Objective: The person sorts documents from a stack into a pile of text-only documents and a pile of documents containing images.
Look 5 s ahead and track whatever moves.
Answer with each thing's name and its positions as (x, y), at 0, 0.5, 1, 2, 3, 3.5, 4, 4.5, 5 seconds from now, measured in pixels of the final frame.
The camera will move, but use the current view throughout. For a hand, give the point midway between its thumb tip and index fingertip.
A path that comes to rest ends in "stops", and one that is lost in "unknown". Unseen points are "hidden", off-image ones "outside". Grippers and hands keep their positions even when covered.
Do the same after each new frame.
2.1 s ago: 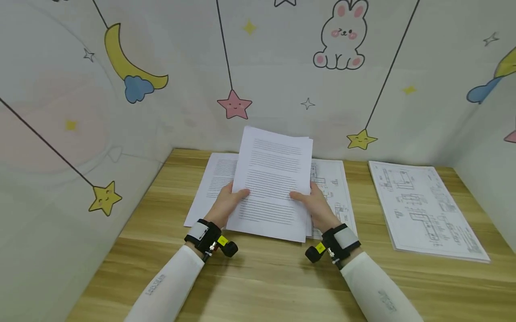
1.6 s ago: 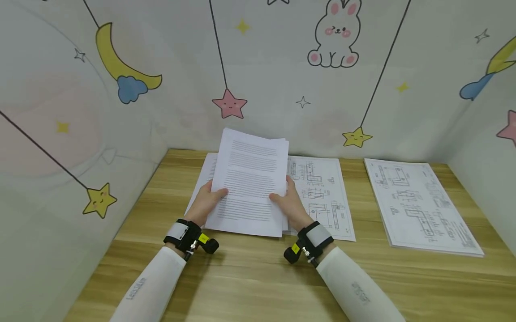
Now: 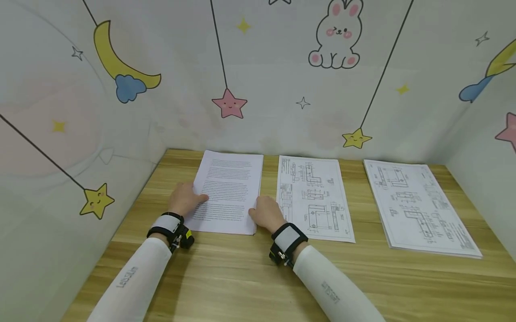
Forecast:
left hand: (199, 192) (198, 193) (218, 179) (280, 193) (307, 209) (323, 215) (352, 227) (369, 241) (375, 244)
right hand: (249, 210) (252, 211) (269, 192) (344, 186) (416, 208) (424, 214) (426, 215) (424, 214) (413, 212)

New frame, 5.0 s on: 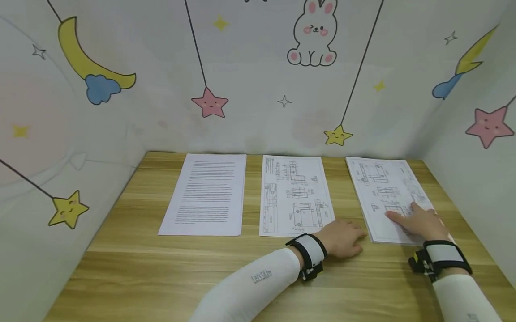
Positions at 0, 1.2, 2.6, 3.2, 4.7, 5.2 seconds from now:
technical drawing sheet: (392, 198) (390, 198) (384, 198) (383, 198) (383, 194) (387, 188)
left hand: (359, 240) (369, 246) (364, 245) (365, 246) (364, 246) (358, 220)
right hand: (394, 208) (403, 206) (405, 204) (404, 201) (381, 197) (391, 192)

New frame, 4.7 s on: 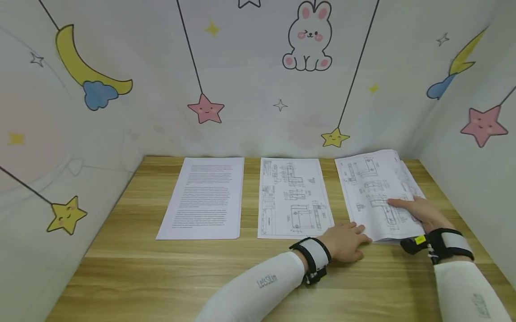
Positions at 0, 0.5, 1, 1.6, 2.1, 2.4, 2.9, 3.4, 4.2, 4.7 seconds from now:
technical drawing sheet: (379, 195) (383, 189) (359, 183) (324, 182) (312, 182) (302, 180) (293, 188) (294, 195) stops
left hand: (361, 247) (355, 221) (318, 187) (298, 190) (287, 190) (270, 188) (261, 194) (264, 199) (262, 202) (261, 208)
right hand: (378, 198) (388, 193) (365, 187) (330, 185) (322, 182) (328, 179) (315, 185) (317, 188) (315, 192) (315, 197)

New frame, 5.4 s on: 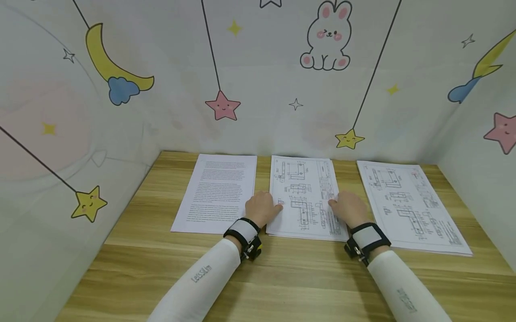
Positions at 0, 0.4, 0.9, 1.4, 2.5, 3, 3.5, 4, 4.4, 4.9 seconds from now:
technical drawing sheet with red stamp: (408, 204) (408, 204) (408, 204) (408, 204) (408, 204) (408, 204) (408, 204) (403, 203) (396, 203) (393, 202)
left hand: (272, 208) (270, 207) (279, 193) (300, 199) (332, 220) (342, 230) (360, 243) (367, 249) stops
right hand: (329, 203) (335, 198) (361, 193) (390, 197) (417, 212) (417, 213) (411, 213) (405, 214) (403, 213) (410, 208)

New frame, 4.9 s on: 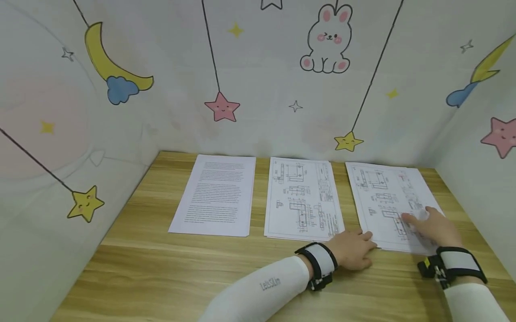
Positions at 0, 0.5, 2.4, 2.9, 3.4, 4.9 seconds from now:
technical drawing sheet with red stamp: (392, 205) (391, 205) (391, 204) (400, 197) (388, 188) (312, 185)
left hand: (369, 253) (369, 254) (369, 254) (369, 248) (345, 203) (278, 194)
right hand: (409, 211) (417, 206) (416, 212) (433, 211) unknown

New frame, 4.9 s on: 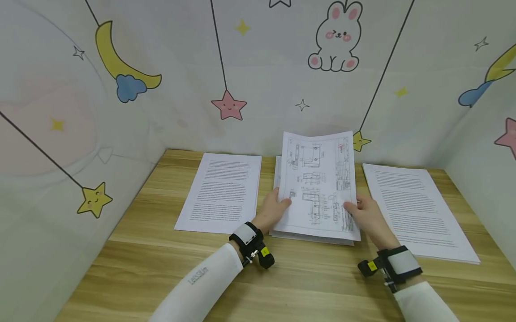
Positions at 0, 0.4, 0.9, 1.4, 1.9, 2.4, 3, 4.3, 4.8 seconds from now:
technical drawing sheet with red stamp: (318, 185) (311, 191) (309, 196) stops
left hand: (284, 194) (280, 201) (280, 203) (277, 206) (275, 208) (275, 209) (277, 202) (338, 223) (350, 234)
right hand: (339, 197) (333, 203) (332, 207) (336, 207) (335, 206) (336, 208) (341, 207) (418, 211) (422, 217)

